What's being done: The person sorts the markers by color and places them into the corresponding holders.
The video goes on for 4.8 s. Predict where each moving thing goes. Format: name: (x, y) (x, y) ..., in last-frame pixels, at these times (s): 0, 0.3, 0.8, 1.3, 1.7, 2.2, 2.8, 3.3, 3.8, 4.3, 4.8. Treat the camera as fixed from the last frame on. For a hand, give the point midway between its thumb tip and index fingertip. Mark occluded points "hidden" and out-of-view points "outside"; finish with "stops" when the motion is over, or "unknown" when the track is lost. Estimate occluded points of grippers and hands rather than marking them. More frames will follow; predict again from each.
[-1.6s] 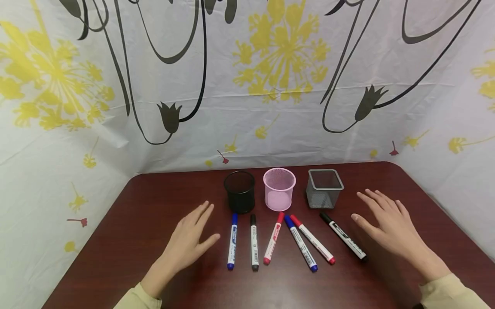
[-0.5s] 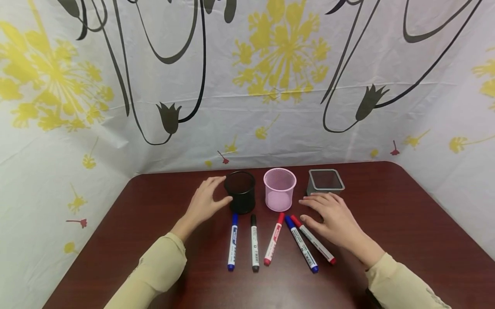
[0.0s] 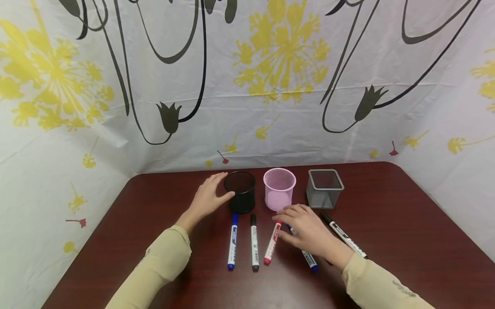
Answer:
black-capped white marker: (254, 243) (254, 243) (254, 243) (253, 239) (252, 240) (248, 246) (247, 252) (249, 255) (250, 252) (254, 248) (256, 237)
right hand: (279, 226) (265, 242) (258, 255) (260, 258) (256, 259) (249, 261) (248, 260) (247, 256) (251, 249) (254, 241) (257, 231)

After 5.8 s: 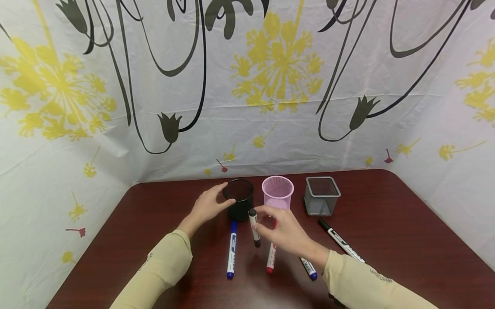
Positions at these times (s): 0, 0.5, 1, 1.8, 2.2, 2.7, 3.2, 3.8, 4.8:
black-capped white marker: (254, 228) (254, 221) (253, 217) (254, 210) (253, 205) (250, 200) (248, 195) (244, 188) (237, 182)
right hand: (256, 220) (256, 212) (255, 208) (255, 200) (254, 197) (251, 190) (249, 185) (244, 178) (237, 171)

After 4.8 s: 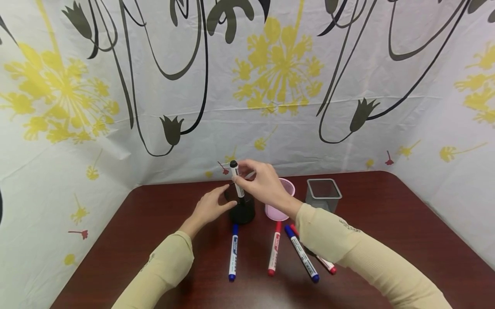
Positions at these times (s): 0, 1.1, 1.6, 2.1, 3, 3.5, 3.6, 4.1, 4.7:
black-capped white marker: (238, 184) (239, 176) (240, 173) (239, 174) (240, 177) (241, 184) (241, 186) (241, 194) (242, 197)
right hand: (239, 173) (239, 164) (241, 161) (240, 162) (240, 166) (242, 174) (242, 176) (242, 184) (245, 187)

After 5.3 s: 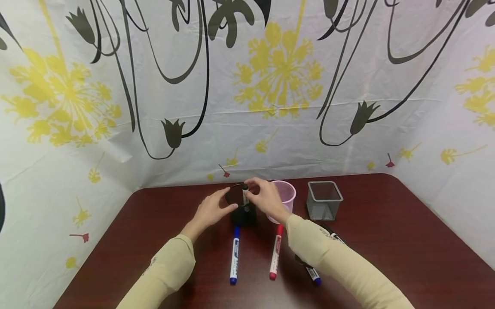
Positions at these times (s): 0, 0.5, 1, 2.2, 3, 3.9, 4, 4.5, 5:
right hand: (249, 188) (257, 191) (266, 203) (279, 211) (287, 216) (299, 225) (301, 226) (308, 232) (320, 236)

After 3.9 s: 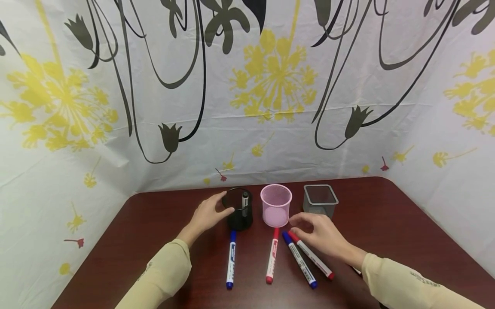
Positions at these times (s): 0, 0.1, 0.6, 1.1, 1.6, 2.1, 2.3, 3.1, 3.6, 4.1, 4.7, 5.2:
right hand: (295, 227) (296, 228) (303, 235) (316, 238) (331, 238) (341, 242) (342, 244) (348, 254) (347, 257) (347, 257) (342, 251) (335, 248)

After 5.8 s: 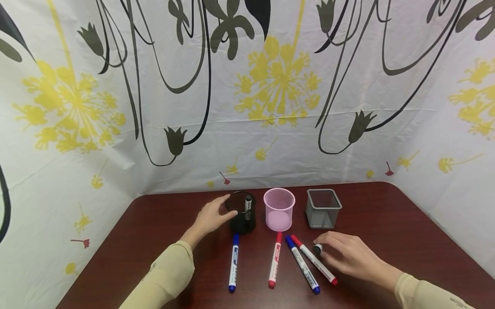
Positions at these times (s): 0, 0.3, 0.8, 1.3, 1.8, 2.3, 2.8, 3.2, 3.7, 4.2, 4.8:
black-capped white marker with bold label: (320, 250) (312, 248) (303, 241) (291, 239) (280, 234) (271, 229) (265, 223) (260, 219) (253, 215) (251, 208) (248, 196)
right hand: (322, 249) (314, 248) (306, 241) (294, 241) (283, 237) (275, 231) (270, 224) (264, 220) (257, 216) (254, 207) (252, 197)

